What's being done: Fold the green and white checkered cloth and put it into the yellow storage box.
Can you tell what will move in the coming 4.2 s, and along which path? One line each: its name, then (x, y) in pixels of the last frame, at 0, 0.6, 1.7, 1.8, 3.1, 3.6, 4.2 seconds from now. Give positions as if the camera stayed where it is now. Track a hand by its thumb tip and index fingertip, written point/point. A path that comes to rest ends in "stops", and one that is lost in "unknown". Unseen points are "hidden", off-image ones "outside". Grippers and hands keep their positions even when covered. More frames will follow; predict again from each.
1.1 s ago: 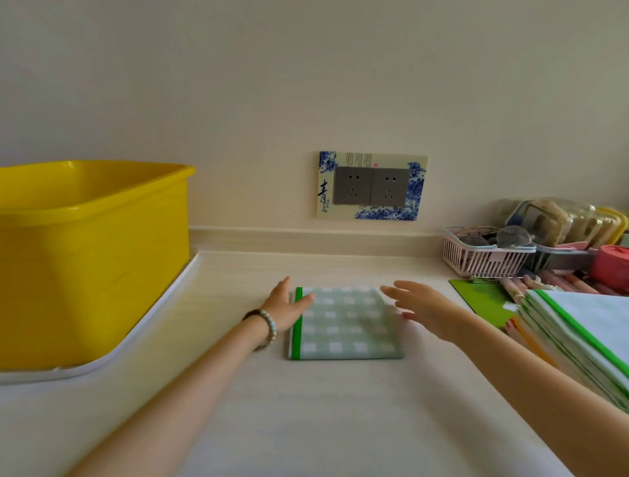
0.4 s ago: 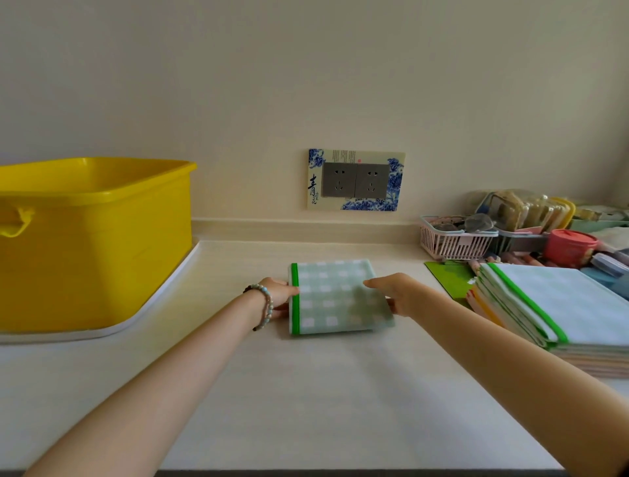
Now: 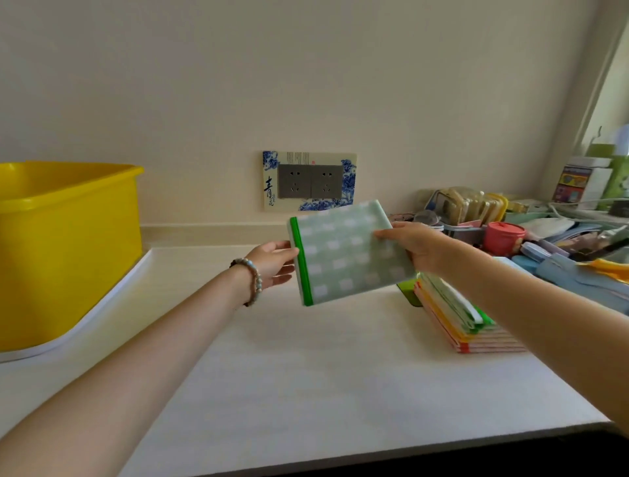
green and white checkered cloth: (351, 252) (510, 273) (485, 291) (480, 292) (269, 223) (215, 125) (43, 113)
stack of folded cloths: (472, 317) (472, 317) (486, 341) (481, 341) (272, 270) hidden hidden
left hand: (297, 251)/(296, 246) (459, 265)/(456, 264) (445, 266)/(445, 285) (437, 266)/(440, 284) (239, 204)/(236, 224) (189, 78)/(169, 111) outside/(7, 110)
right hand: (371, 236)/(371, 236) (519, 255)/(525, 258) (502, 274)/(505, 299) (496, 276)/(502, 302) (286, 206)/(283, 218) (226, 95)/(226, 111) (38, 62)/(46, 86)

